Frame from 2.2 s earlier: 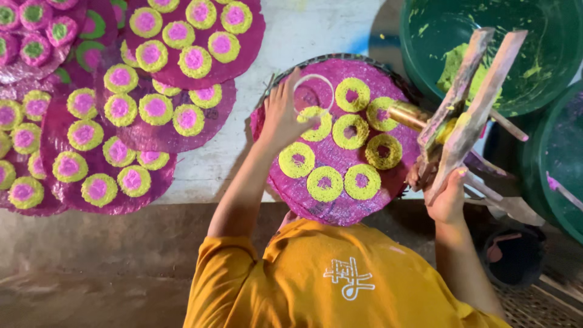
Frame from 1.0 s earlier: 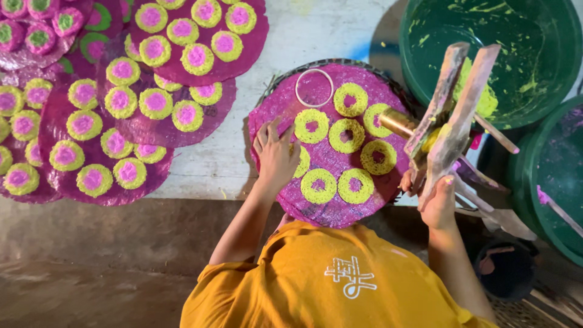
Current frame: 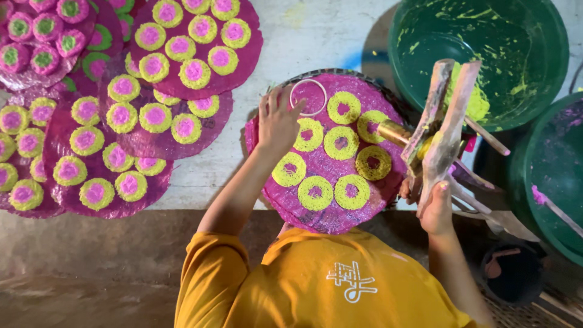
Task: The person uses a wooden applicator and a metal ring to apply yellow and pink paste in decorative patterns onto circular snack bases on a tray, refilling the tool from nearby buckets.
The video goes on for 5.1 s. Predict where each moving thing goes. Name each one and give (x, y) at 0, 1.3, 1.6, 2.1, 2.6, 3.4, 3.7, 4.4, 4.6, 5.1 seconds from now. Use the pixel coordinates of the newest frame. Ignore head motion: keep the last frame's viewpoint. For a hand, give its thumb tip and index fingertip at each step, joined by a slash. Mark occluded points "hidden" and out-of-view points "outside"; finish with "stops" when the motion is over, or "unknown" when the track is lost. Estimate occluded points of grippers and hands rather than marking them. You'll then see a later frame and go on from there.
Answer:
wooden press with brass nozzle for yellow paste: (433, 146) (312, 83) (311, 73) (326, 70) (394, 68) (443, 118) (439, 127) (384, 247) (450, 260) (455, 142)
thin metal ring: (308, 97) (308, 97) (308, 97) (308, 97) (302, 95) (261, 133) (266, 138) (277, 119) stops
wooden stick spatula with yellow paste: (479, 130) (479, 130) (479, 130) (479, 130) (479, 130) (479, 130) (479, 130) (479, 130) (479, 130) (501, 124)
left hand: (294, 122)/(301, 101) (253, 54)/(262, 66) (252, 41)/(261, 53) (270, 40)/(279, 47) (312, 115)/(282, 77) (273, 148)/(236, 109) (279, 153)/(240, 112) (400, 279)/(413, 262) (412, 256)/(433, 242) (405, 160)/(403, 152)
right hand: (449, 185)/(412, 173) (333, 80)/(360, 100) (332, 70)/(348, 82) (352, 63)/(372, 83) (428, 96)/(394, 111) (467, 158)/(425, 152) (462, 167)/(422, 159) (431, 268)/(431, 218) (521, 288)/(492, 253) outside

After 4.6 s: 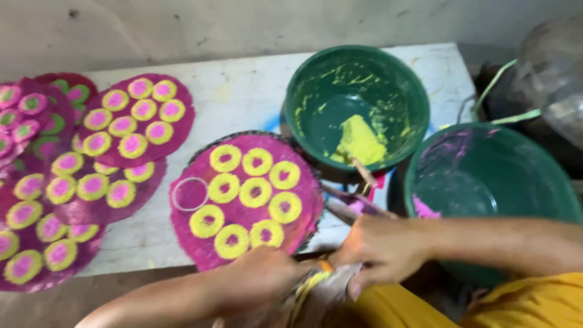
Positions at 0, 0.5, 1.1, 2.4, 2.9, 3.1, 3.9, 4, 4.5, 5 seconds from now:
wooden press with brass nozzle for yellow paste: (319, 287) (322, 183) (301, 142) (334, 127) (304, 145) (309, 161) (260, 141) (255, 142) (276, 141) (246, 155)
wooden stick spatula with yellow paste: (361, 169) (378, 166) (396, 163) (397, 106) (384, 122) (366, 145) (320, 150) (319, 162) (331, 129) (394, 136)
left hand: (295, 290)/(317, 274) (297, 203)/(301, 198) (328, 152)/(325, 145) (353, 135)/(331, 105) (322, 146)/(305, 119) (326, 155)/(312, 124) (271, 142)/(252, 120) (263, 137)/(244, 115) (268, 131)/(244, 94) (276, 166)/(269, 160)
right hand: (355, 299)/(346, 273) (452, 176)/(452, 157) (384, 170)/(384, 163) (382, 125)/(380, 119) (366, 143)/(365, 139) (350, 165)/(349, 160) (320, 148)/(309, 136) (320, 166)/(308, 152) (340, 134)/(326, 134) (379, 128)/(374, 95)

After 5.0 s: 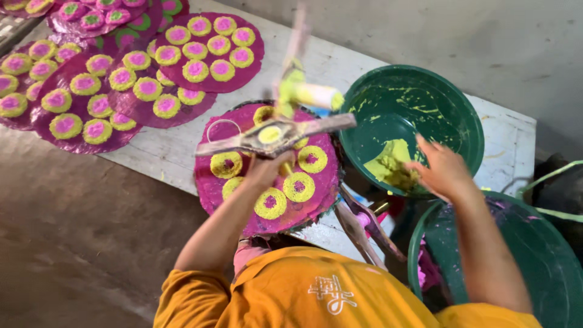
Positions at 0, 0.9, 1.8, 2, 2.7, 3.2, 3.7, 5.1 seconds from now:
wooden press with brass nozzle for yellow paste: (273, 133) (183, 185) (218, 124) (217, 129) (218, 130) (290, 131) (312, 179) (309, 155)
left hand: (295, 155)/(291, 147) (209, 213)/(216, 201) (159, 81)/(175, 90) (169, 92)/(182, 101) (172, 83)/(182, 96) (224, 159)/(228, 115) (230, 163)/(235, 120) (225, 154)/(228, 105)
right hand: (408, 165)/(419, 132) (188, 205)/(184, 168) (249, 137)/(269, 168) (244, 138)/(258, 170) (244, 142)/(257, 167) (314, 156)/(304, 161) (323, 220)/(309, 203) (326, 189)/(297, 182)

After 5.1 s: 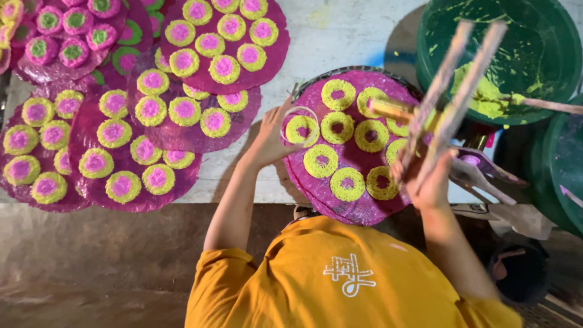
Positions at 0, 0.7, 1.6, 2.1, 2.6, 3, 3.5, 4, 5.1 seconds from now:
wooden press with brass nozzle for yellow paste: (426, 126) outside (317, 58) stops
wooden press with brass nozzle for pink paste: (474, 171) (474, 171) (465, 182) (496, 195) (317, 156) (304, 145) (297, 121) (297, 118) (323, 124)
thin metal ring: (300, 127) (237, 175) stops
left hand: (304, 149)/(290, 94) (258, 188)/(220, 159) (288, 153)/(273, 127) (310, 167)/(292, 135) (257, 104)/(278, 110) (262, 105)/(281, 115) (258, 77)/(274, 86) (259, 78)/(277, 88) (289, 75)/(301, 85)
right hand: (458, 155)/(403, 155) (310, 30)/(342, 13) (464, 202)/(485, 187) (512, 238)/(462, 205) (377, 155)/(369, 172) (357, 163)/(367, 188) (357, 136)/(362, 167) (345, 134)/(353, 155) (364, 139)/(363, 151)

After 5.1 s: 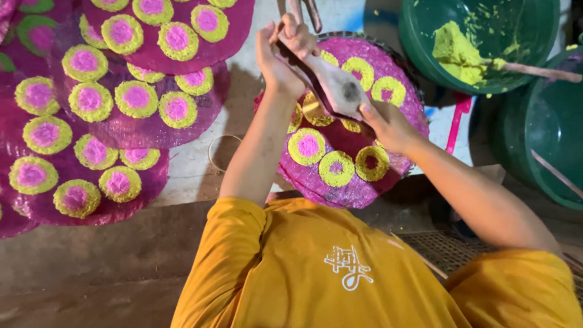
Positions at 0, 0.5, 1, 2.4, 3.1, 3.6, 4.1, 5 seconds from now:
wooden press with brass nozzle for pink paste: (335, 93) (346, 142) (353, 130) (419, 75) (438, 152) (440, 158) (420, 152) (429, 147)
left hand: (271, 24)/(288, 38) (285, 81)/(297, 96) (294, 66)/(307, 77) (362, 100)/(355, 77) (438, 191)/(468, 179) (436, 200)/(444, 188) (438, 207)/(450, 197) (404, 164)/(403, 161)
right hand: (363, 103)/(356, 114) (372, 154)/(371, 169) (381, 141)/(370, 153) (444, 99)/(412, 116) (433, 171)/(410, 198) (440, 173)/(413, 202) (415, 171)/(410, 214) (438, 159)/(403, 185)

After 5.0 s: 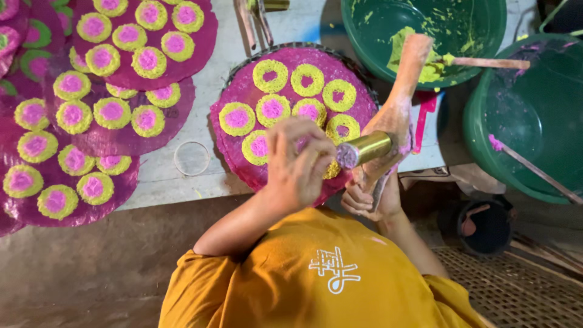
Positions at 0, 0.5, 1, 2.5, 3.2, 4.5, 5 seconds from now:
wooden press with brass nozzle for pink paste: (387, 141) (337, 132) (318, 130) (400, 229) (513, 118) (435, 92) (452, 68)
wooden stick spatula with pink paste: (536, 170) (536, 170) (536, 170) (536, 170) (536, 170) (531, 154) outside
left hand: (333, 151)/(328, 147) (289, 74)/(297, 87) (263, 89)/(269, 105) (389, 251)/(407, 246) (461, 140)/(473, 138) (455, 103)/(456, 105) (463, 70)/(463, 51)
right hand: (402, 155)/(361, 180) (372, 134)/(370, 161) (342, 134)/(344, 137) (439, 239)/(430, 213) outside (523, 161)/(507, 141) outside

